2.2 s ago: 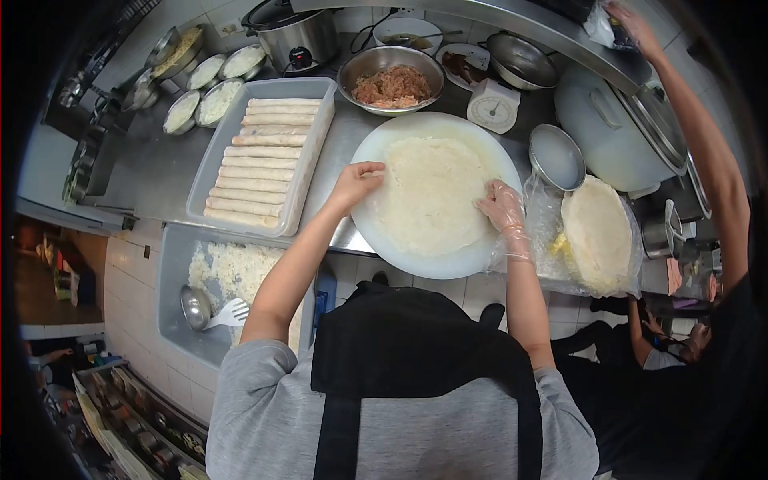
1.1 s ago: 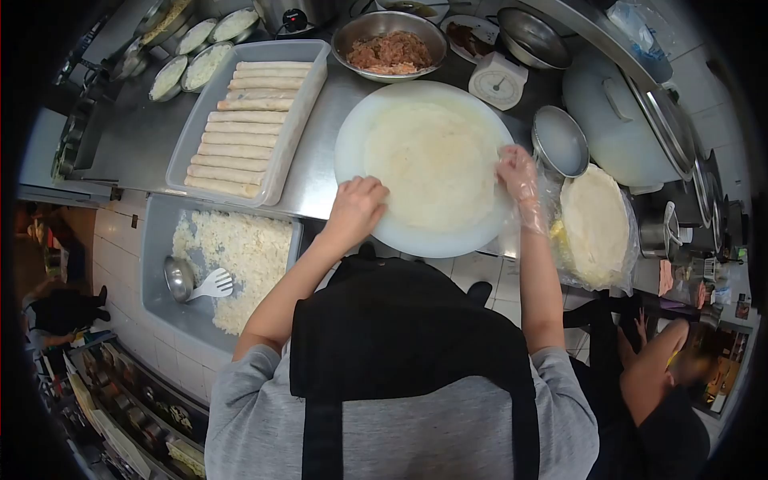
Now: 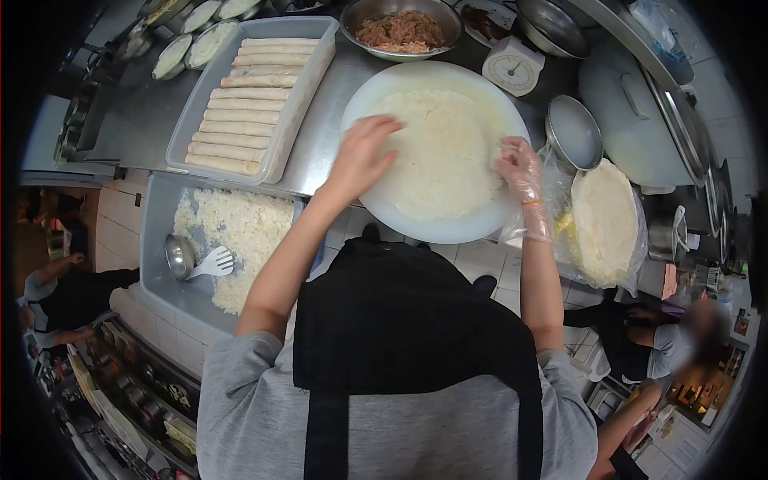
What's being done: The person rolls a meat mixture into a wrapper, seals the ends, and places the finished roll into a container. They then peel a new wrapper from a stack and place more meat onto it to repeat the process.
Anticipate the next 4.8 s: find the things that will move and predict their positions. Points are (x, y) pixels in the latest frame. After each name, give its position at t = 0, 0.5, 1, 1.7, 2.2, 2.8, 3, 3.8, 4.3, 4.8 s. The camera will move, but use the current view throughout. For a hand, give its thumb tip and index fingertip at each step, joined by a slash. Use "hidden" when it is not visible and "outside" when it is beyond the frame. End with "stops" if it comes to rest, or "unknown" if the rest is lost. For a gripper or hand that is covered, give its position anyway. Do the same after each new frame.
thin round spring roll wrapper: (437, 154) (529, 121) (440, 148) stops
steel bowl of meat mixture: (400, 28) (400, 28) (400, 28) (400, 28) (378, 11) (384, 13) (388, 14) (398, 18) stops
portion of meat filling: hidden hidden hidden hidden hidden hidden hidden hidden (437, 5) (548, 13)
left hand: (392, 156)/(402, 126) (496, 36)/(491, 39) (381, 150)/(370, 127) (361, 98)/(359, 86) (374, 46)/(352, 39) (373, 46)/(353, 37) (372, 46)/(352, 38) (374, 46)/(351, 39) (374, 48)/(348, 44) (365, 108)/(350, 88)
right hand: (494, 163)/(502, 146) (587, 156)/(566, 136) (499, 157)/(507, 150) (485, 90)/(493, 85) (382, 24)/(400, 9) (404, 42)/(396, 28) (409, 35)/(404, 15) (412, 42)/(418, 22) outside outside

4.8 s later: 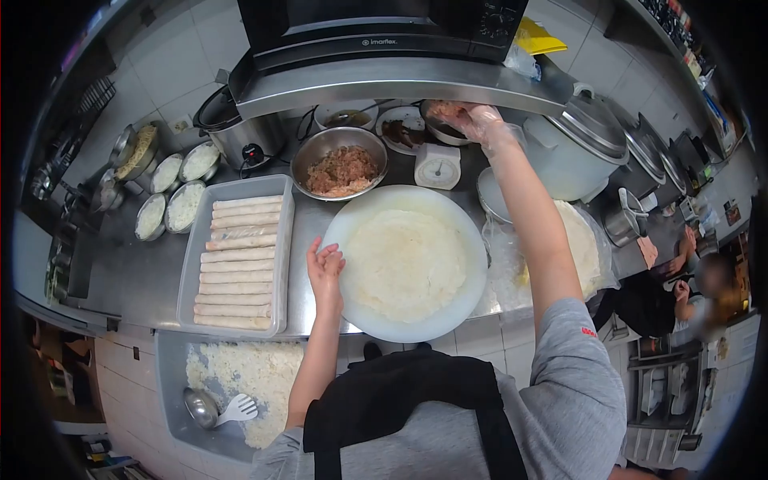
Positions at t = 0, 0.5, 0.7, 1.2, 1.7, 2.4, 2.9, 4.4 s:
portion of meat filling: (446, 112) (449, 120) (458, 125) (454, 127) (447, 124) (478, 199) (413, 268) (414, 275)
left hand: (337, 254)/(319, 239) (315, 320)/(295, 305) (311, 324)/(293, 310) (317, 315)/(303, 300) (317, 313)/(305, 300) (369, 312)/(366, 296) (397, 323)/(396, 305) (398, 323)/(399, 306)
right hand: (449, 94)/(443, 91) (447, 126)/(437, 122) (450, 117)/(438, 110) (463, 100)/(458, 91) (442, 130)/(434, 124) (486, 200)/(477, 188) (407, 258)/(406, 245) (400, 277)/(401, 261)

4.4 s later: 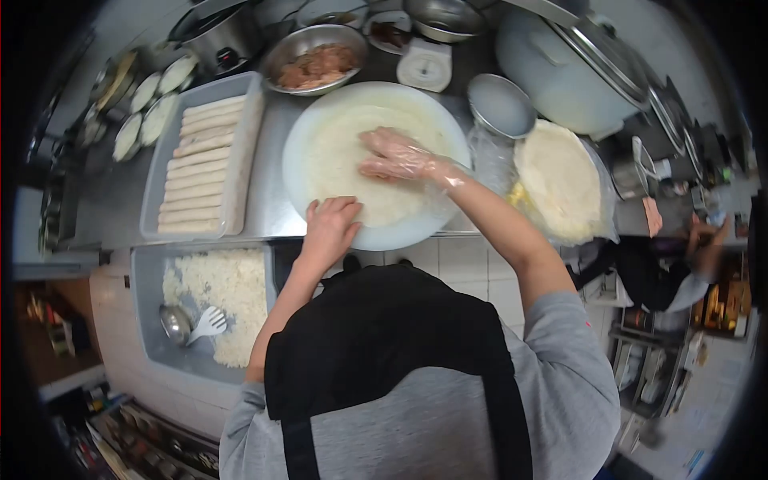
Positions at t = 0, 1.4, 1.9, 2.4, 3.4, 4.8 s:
portion of meat filling: (379, 173) (355, 169) (345, 169) (372, 168) (361, 171) (320, 169)
left hand: (356, 227)/(359, 208) (340, 226)/(339, 207) (344, 223)/(343, 203) (323, 216)/(317, 195) (326, 222)/(324, 202) (336, 224)/(335, 204)
right hand: (362, 174)/(367, 157) (365, 183)/(367, 163) (347, 179)/(342, 163) (348, 209)/(323, 174) (321, 186)/(321, 169) (312, 174)/(316, 158)

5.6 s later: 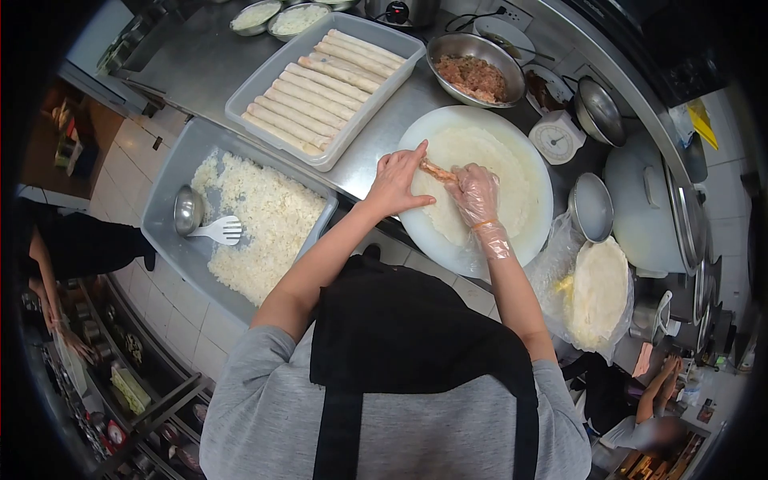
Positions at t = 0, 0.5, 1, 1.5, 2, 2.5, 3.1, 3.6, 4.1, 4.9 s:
right hand: (449, 185)/(454, 176) (434, 175)/(438, 168) (460, 184)/(459, 176) (458, 197)/(464, 178) (468, 192)/(472, 174) (463, 198)/(469, 183) (471, 204)/(480, 182) (469, 205)/(476, 186) (472, 194)/(481, 186) (480, 204)/(486, 189)

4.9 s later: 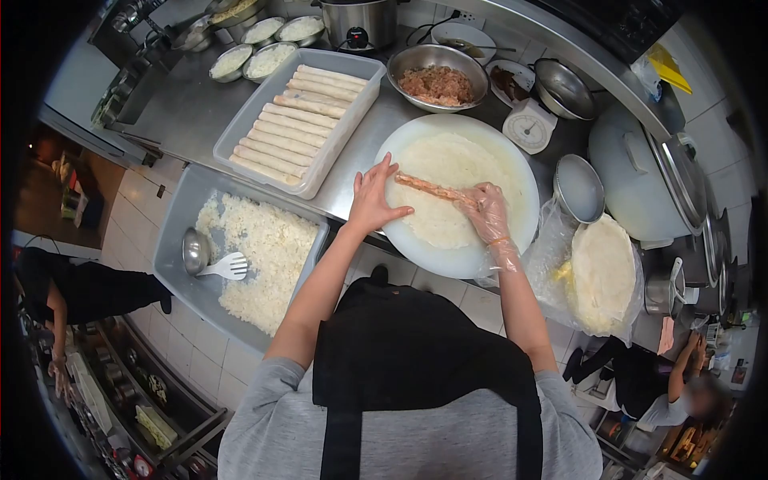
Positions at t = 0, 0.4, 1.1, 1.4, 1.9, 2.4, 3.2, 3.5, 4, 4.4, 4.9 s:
portion of meat filling: (437, 190) (442, 193) (443, 192) (443, 191) (447, 191) (452, 192) (454, 193) (453, 193) (450, 190) (439, 189) (440, 189)
right hand: (460, 206)/(464, 191) (468, 209)/(469, 192) (470, 212)/(476, 194) (469, 211)/(469, 194) (479, 216)/(486, 200) (481, 216)/(489, 196) (485, 215)/(491, 200) (487, 217)/(492, 200) (476, 214)/(482, 194) (451, 199)/(454, 195) (424, 191)/(426, 184)

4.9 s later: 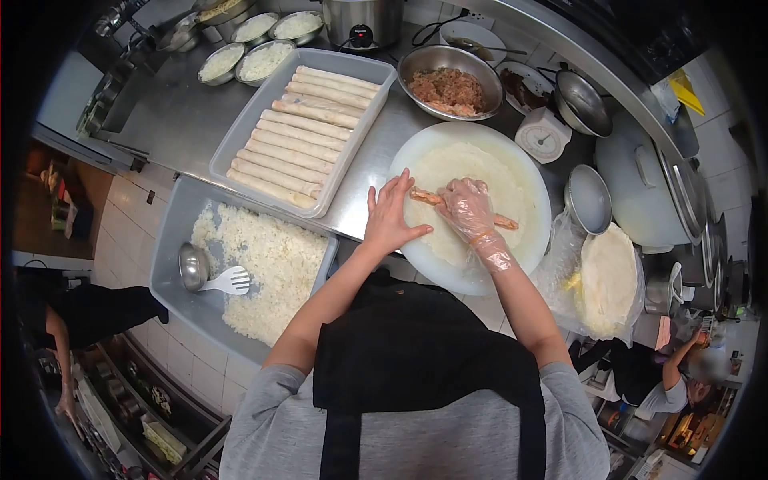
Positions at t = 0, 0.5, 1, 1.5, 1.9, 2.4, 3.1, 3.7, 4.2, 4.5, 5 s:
thin round spring roll wrapper: (463, 204) (462, 202) (470, 205) (469, 206) (469, 206) (470, 206) (470, 207) (477, 178) (471, 177) stops
portion of meat filling: (461, 209) (462, 209) (472, 211) (469, 210) (472, 211) (472, 207) stops
left hand: (428, 232)/(403, 169) (428, 231)/(401, 168) (426, 230)/(394, 167) (427, 232)/(395, 167) (425, 230)/(397, 167) (424, 229)/(399, 167) (450, 258)/(450, 252) (474, 163)/(476, 153) (463, 210)/(477, 194) (465, 208)/(470, 192) (494, 220)/(497, 204)
right hand: (442, 208)/(444, 201) (428, 205)/(426, 189) (418, 199)/(422, 193) (493, 225)/(498, 216) (506, 230)/(509, 217) (516, 235)/(529, 206) (520, 244)/(529, 218) (507, 194)/(512, 183) (513, 183)/(520, 175) (477, 208)/(482, 196) (506, 170)/(507, 177)

